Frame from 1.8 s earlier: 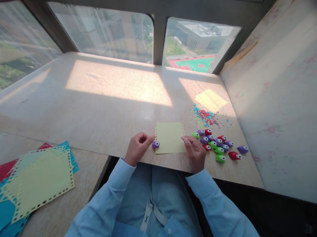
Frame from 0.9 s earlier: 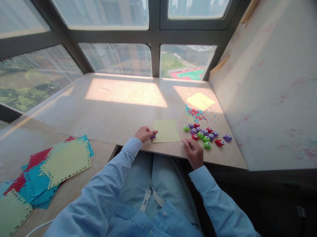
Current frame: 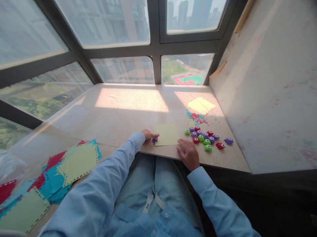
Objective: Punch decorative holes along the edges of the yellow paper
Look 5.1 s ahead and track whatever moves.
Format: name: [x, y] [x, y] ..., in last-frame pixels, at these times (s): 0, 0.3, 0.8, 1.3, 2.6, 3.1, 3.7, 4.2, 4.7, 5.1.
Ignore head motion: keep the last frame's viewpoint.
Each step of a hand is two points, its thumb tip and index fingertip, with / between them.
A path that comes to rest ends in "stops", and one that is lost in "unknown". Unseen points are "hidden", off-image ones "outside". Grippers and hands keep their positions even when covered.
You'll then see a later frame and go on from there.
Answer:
purple craft punch: [155, 140] [154, 140] [148, 139] [141, 132] [183, 136] stops
left hand: [160, 137]/[151, 138] [159, 135]/[151, 137] [151, 135]/[148, 135] [147, 130]/[144, 131] [177, 141]/[174, 137] stops
right hand: [179, 146]/[176, 142] [178, 147]/[174, 144] [178, 147]/[175, 145] [182, 146]/[179, 144] [184, 138]/[182, 133] [184, 137]/[181, 132] stops

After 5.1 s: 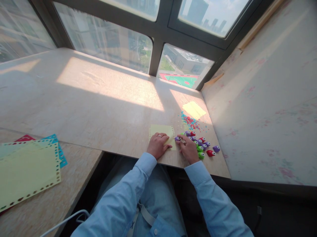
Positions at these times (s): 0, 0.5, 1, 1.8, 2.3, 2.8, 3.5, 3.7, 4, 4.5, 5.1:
purple craft punch: [178, 139] [176, 139] [177, 142] [177, 143] [177, 142] [177, 144] [177, 144] [177, 143] [177, 143] [178, 143] [185, 144]
right hand: [178, 141]/[176, 136] [175, 140]/[175, 136] [177, 142]/[176, 139] [178, 143]/[176, 141] [179, 143]/[177, 140] [180, 144]/[177, 141] [176, 140]/[178, 141] [177, 141]/[178, 140] [177, 141]/[179, 139] [178, 141]/[180, 141] [184, 143]/[184, 143]

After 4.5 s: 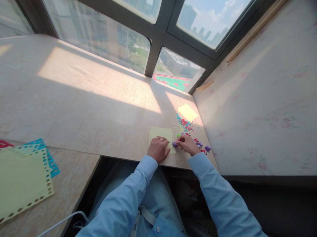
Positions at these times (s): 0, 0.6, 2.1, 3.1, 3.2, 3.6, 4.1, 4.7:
purple craft punch: [175, 144] [181, 146] stops
red craft punch: hidden hidden [189, 147] [188, 150] [188, 150] [189, 149] [188, 156] [180, 151]
left hand: [169, 149]/[169, 144] [169, 148]/[169, 145] [157, 151]/[158, 145] [158, 150]/[157, 145] [158, 150]/[157, 145] [158, 149]/[157, 145] [156, 149]/[156, 145] [172, 154]/[171, 144]
right hand: [176, 142]/[178, 142] [182, 144]/[182, 145] [177, 156]/[175, 155] [182, 149]/[182, 144] [183, 150]/[183, 143] [187, 152]/[188, 145] [188, 157]/[186, 151] [180, 152]/[177, 148]

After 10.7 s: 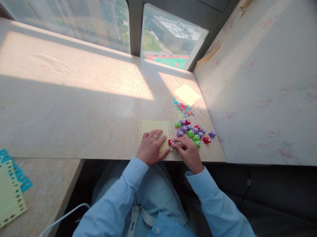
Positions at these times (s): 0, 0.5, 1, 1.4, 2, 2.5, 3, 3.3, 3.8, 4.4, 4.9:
red craft punch: [171, 142] [171, 142] [171, 143] [171, 142] [171, 141] [171, 142] [172, 142] [173, 142] [173, 142] [174, 141] [179, 140]
right hand: [173, 143]/[172, 141] [175, 140]/[176, 138] [171, 140]/[175, 141] [172, 140]/[176, 139] [174, 139]/[173, 138] [173, 139]/[175, 138] [176, 140]/[179, 138] [174, 141]/[171, 139] [173, 140]/[170, 142] [173, 142]/[171, 141] [177, 140]/[177, 138]

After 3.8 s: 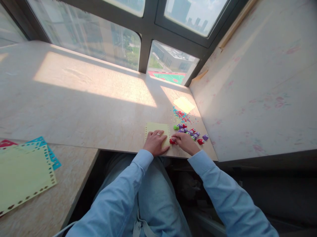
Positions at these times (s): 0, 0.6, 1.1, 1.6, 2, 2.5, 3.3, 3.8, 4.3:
red craft punch: [173, 141] [173, 140] [178, 138] [178, 144] [176, 146] [173, 150] [154, 148] [138, 138] [135, 140]
left hand: [169, 147]/[167, 139] [169, 147]/[167, 139] [169, 147]/[166, 139] [169, 143]/[168, 140] [175, 150]/[172, 141] [175, 155]/[173, 147] [157, 152]/[155, 145] [141, 139]/[140, 136] [138, 140]/[138, 135]
right hand: [173, 138]/[170, 141] [173, 140]/[171, 140] [176, 138]/[176, 137] [182, 142]/[179, 142] [181, 146]/[177, 143] [178, 148]/[170, 144] [159, 149]/[158, 149] [175, 146]/[172, 149] [177, 146]/[178, 142]

